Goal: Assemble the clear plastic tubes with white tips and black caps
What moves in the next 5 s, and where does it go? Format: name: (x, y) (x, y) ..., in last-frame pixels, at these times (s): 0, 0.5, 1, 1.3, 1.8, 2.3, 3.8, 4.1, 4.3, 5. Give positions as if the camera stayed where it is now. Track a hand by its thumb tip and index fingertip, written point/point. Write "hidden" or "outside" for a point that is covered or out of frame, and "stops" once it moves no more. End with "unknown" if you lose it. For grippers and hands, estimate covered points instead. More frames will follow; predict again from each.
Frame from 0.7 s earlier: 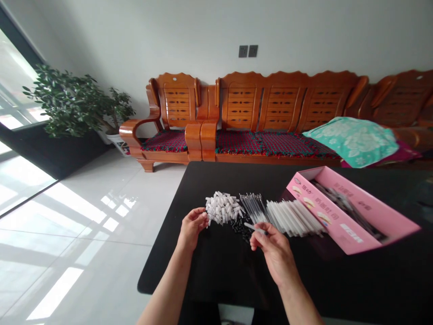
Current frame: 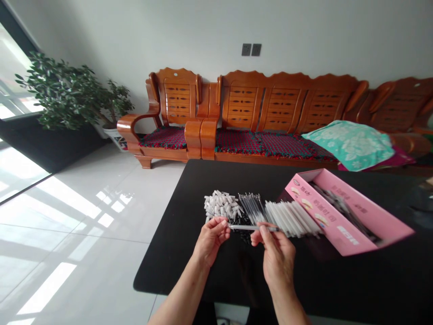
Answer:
clear plastic pen tube: (252, 227) (255, 228) (260, 228) (260, 228) (247, 230) (191, 204) (184, 205) stops
left hand: (228, 221)/(227, 221) (232, 223)/(230, 223) (238, 225)/(236, 228) (242, 226)/(238, 228) (237, 233)/(240, 226) (184, 206)/(188, 206) (223, 233)/(226, 226) (223, 233)/(226, 226) (223, 233)/(227, 226) (241, 241)/(247, 236)
right hand: (262, 228)/(259, 230) (263, 227)/(259, 229) (267, 225)/(264, 227) (267, 222)/(265, 225) (253, 224)/(252, 228) (253, 233)/(249, 234) unknown

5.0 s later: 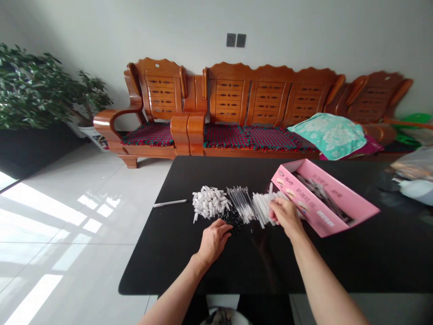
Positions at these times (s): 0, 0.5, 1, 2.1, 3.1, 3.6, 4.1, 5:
clear plastic pen tube: (271, 199) (253, 216) (243, 213) (251, 214) (266, 221) (261, 219) (252, 189) (243, 195)
thin ink refill: hidden hidden hidden hidden hidden (229, 192) (223, 205) (225, 208)
left hand: (229, 233)/(234, 229) (229, 225)/(229, 225) (221, 217)/(219, 218) (214, 220)/(215, 220) (240, 203)/(234, 202) (230, 198)/(231, 201) (219, 214)/(221, 217) (220, 208)/(223, 208)
right hand: (269, 204)/(269, 210) (252, 215)/(252, 219) (240, 212)/(240, 216) (250, 212)/(249, 216) (264, 219)/(263, 223) (259, 217)/(258, 222) (246, 190)/(246, 194) (239, 195)/(238, 199)

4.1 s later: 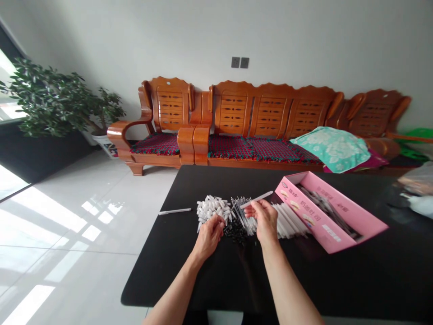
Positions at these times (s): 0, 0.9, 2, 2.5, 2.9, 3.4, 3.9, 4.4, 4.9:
clear plastic pen tube: (256, 200) (247, 205) (254, 219) (247, 212) (244, 213) stops
left hand: (224, 223)/(226, 227) (226, 217)/(227, 218) (218, 232)/(221, 231) (223, 221)/(222, 220) (226, 223)/(224, 222) (228, 222)/(226, 222) (227, 219)/(225, 217) (225, 217)/(225, 220) (224, 216)/(225, 225)
right hand: (251, 200)/(251, 204) (244, 205)/(243, 209) (251, 218)/(252, 219) (243, 214)/(243, 214) (238, 215)/(238, 216) stops

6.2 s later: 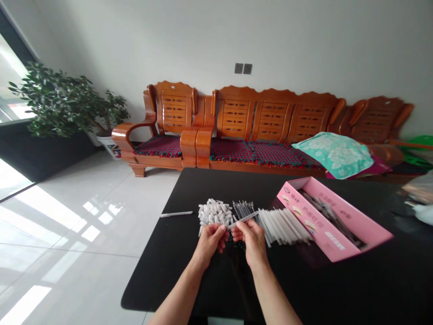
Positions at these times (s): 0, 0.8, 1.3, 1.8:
clear plastic pen tube: (244, 219) (244, 225) (251, 229) (238, 233)
white pen tip: (227, 227) (230, 236) (246, 246) (243, 254)
left hand: (227, 223)/(227, 235) (231, 236)/(230, 242) (203, 228)/(205, 227) (205, 221)/(204, 225)
right hand: (237, 220)/(237, 224) (238, 225)/(238, 230) (247, 230)/(248, 235) (238, 234)/(236, 241)

